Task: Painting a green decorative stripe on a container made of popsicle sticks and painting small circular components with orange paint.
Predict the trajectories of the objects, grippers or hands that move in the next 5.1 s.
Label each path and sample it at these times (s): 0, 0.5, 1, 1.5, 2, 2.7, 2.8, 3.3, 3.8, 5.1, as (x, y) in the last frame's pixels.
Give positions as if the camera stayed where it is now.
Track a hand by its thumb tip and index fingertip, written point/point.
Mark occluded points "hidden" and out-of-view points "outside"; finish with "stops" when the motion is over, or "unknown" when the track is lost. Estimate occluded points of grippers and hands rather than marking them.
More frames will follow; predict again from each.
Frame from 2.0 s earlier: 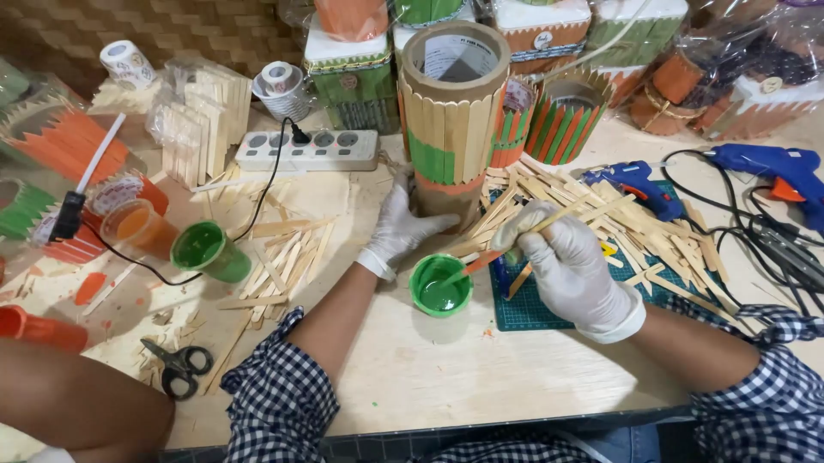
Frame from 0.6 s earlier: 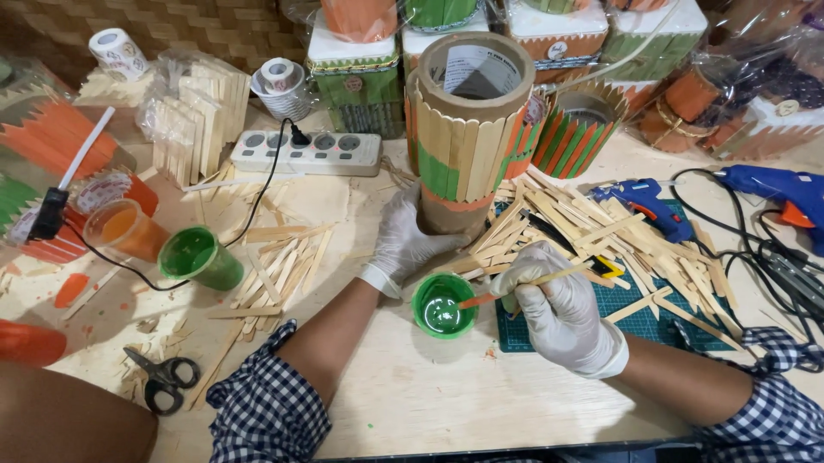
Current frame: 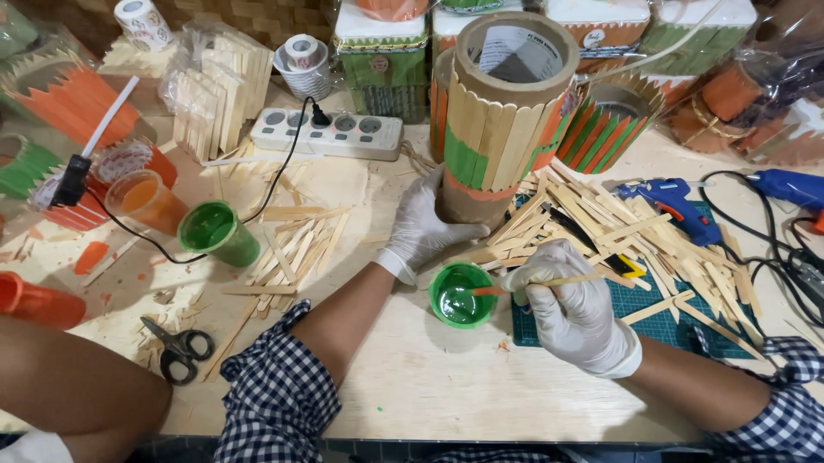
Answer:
orange-handled paintbrush: (525, 286) (518, 280) (521, 283) (523, 279) (529, 280) (558, 233) (557, 229) (627, 218) (592, 236) (567, 251)
right hand: (529, 283)/(513, 289) (516, 276)/(509, 280) (525, 280)/(516, 280) (515, 277)/(512, 280) (520, 278)/(515, 282) (580, 204)/(561, 222) (586, 193)/(562, 210) (665, 218)/(650, 211) (600, 243)/(586, 232) (567, 264)/(555, 253)

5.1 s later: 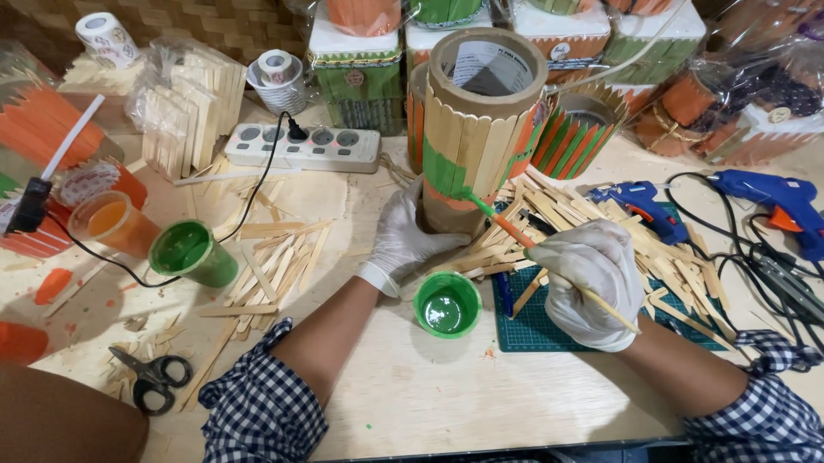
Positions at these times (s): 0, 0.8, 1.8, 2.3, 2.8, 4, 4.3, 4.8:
orange-handled paintbrush: (543, 256) (537, 260) (537, 254) (537, 254) (535, 259) (529, 282) (526, 269) (528, 264)
left hand: (470, 245)/(451, 183) (471, 240)/(450, 183) (472, 245)/(447, 186) (476, 244)/(445, 178) (479, 242)/(448, 177) (480, 246)/(444, 179) (480, 247)/(447, 177) (473, 211)/(440, 180)
right hand: (544, 269)/(533, 258) (540, 290)/(528, 270) (543, 293)/(532, 267) (540, 298)/(531, 269) (537, 302)/(530, 272) (530, 319)/(523, 294) (530, 314)/(526, 288) (529, 302)/(524, 283)

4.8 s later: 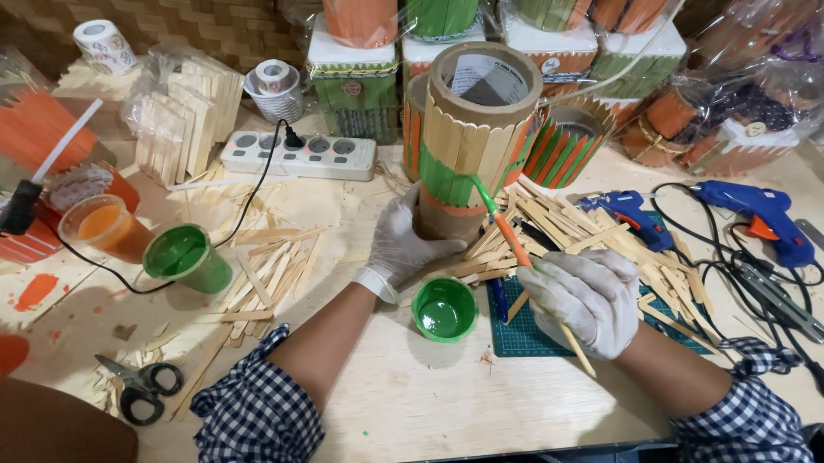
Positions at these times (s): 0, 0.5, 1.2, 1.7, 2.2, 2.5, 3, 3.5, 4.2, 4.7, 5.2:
orange-handled paintbrush: (529, 268) (533, 263) (535, 273) (533, 261) (527, 265) (577, 325) (505, 303) (518, 299) (617, 232) (564, 262) (557, 275)
left hand: (473, 217)/(440, 187) (484, 244)/(449, 185) (476, 260)/(444, 189) (473, 250)/(446, 186) (486, 243)/(444, 184) (468, 244)/(447, 181) (466, 237)/(445, 186) stops
right hand: (531, 304)/(525, 285) (535, 293)/(531, 280) (541, 303)/(533, 288) (536, 300)/(532, 279) (531, 306)/(523, 282) (589, 339)/(562, 319) (505, 301)/(486, 303) (517, 298)/(493, 300) (650, 246)/(651, 234) (571, 283)/(557, 259) (563, 286)/(552, 271)

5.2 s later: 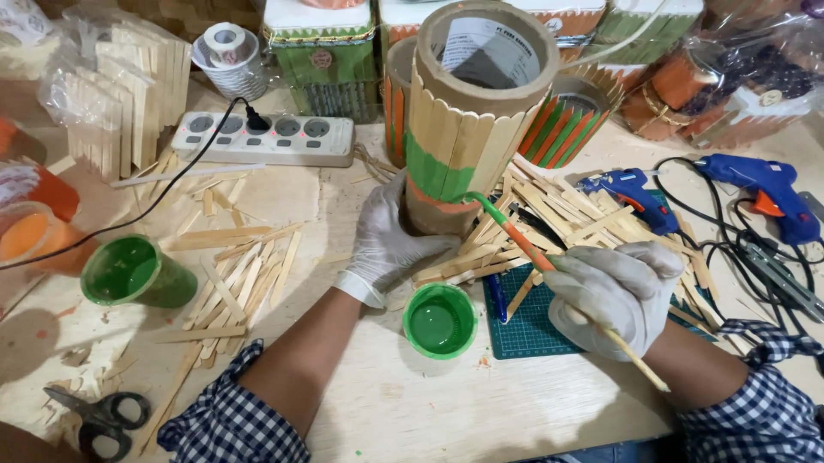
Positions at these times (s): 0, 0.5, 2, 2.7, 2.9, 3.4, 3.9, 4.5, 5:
orange-handled paintbrush: (563, 282) (547, 281) (552, 288) (558, 277) (556, 293) (549, 291) (549, 294) (542, 285) (560, 316)
right hand: (571, 296)/(555, 276) (556, 314)/(540, 283) (571, 318)/(553, 285) (566, 309)/(553, 283) (564, 315)/(549, 290) (559, 315)/(541, 293) (555, 317)/(542, 300) (554, 310)/(539, 294) (573, 321)/(558, 313)

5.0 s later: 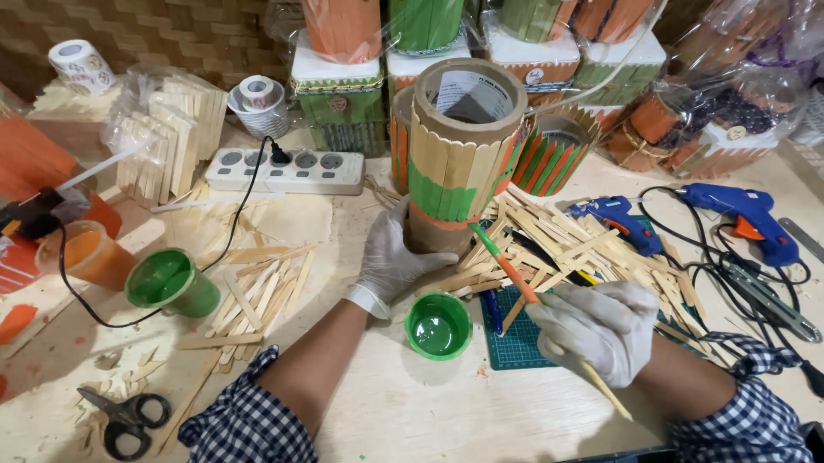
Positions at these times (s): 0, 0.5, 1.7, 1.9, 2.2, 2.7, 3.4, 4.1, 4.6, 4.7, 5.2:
orange-handled paintbrush: (545, 314) (528, 289) (559, 295) (526, 323) (510, 317) (502, 310) (522, 347) (570, 274) (558, 268) (552, 266) (531, 280)
left hand: (462, 257)/(439, 201) (465, 261)/(441, 204) (465, 265)/(431, 198) (462, 259)/(433, 198) (462, 259)/(438, 197) (467, 254)/(446, 197) (456, 256)/(435, 203) (460, 258)/(423, 196) (466, 261)/(437, 197) (463, 262)/(434, 197) (458, 261)/(431, 202)
right hand: (556, 318)/(543, 311) (546, 318)/(533, 302) (570, 297)/(544, 293) (526, 327)/(514, 321) (508, 321)/(502, 321) (501, 309)/(498, 309) (518, 369)/(502, 344) (584, 286)/(574, 265) (548, 278)/(531, 252) (554, 290)/(538, 259) (530, 311)/(520, 275)

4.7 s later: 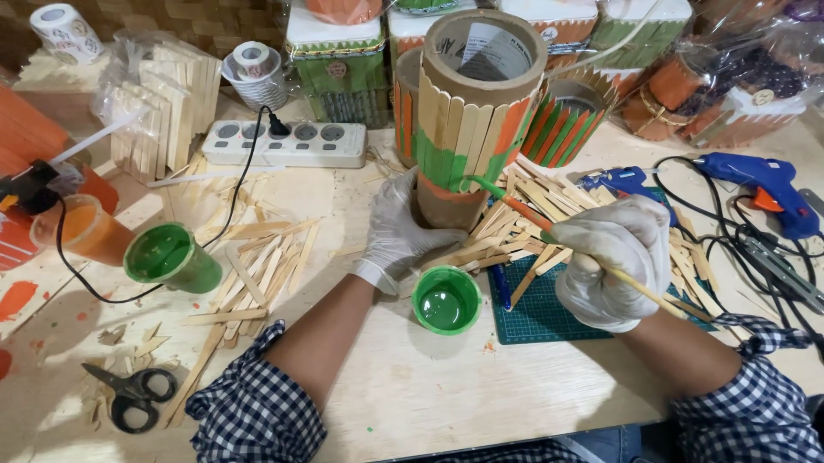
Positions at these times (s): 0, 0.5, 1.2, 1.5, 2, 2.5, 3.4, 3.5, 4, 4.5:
orange-handled paintbrush: (569, 240) (546, 255) (542, 255) (547, 260) (545, 264) (537, 255) (539, 263) (537, 253) (539, 266) (551, 264)
left hand: (471, 238)/(441, 169) (466, 237)/(437, 175) (465, 237)/(443, 181) (470, 238)/(439, 174) (471, 237)/(443, 183) (477, 239)/(448, 184) (474, 237)/(451, 184) (475, 238)/(450, 183) (478, 238)/(454, 181) (472, 237)/(446, 181)
right hand: (572, 265)/(553, 233) (545, 287)/(533, 250) (538, 288)/(528, 255) (547, 297)/(535, 259) (546, 303)/(538, 267) (534, 292)/(529, 261) (541, 299)/(534, 270) (539, 292)/(532, 261) (545, 310)/(537, 278) (553, 306)/(544, 272)

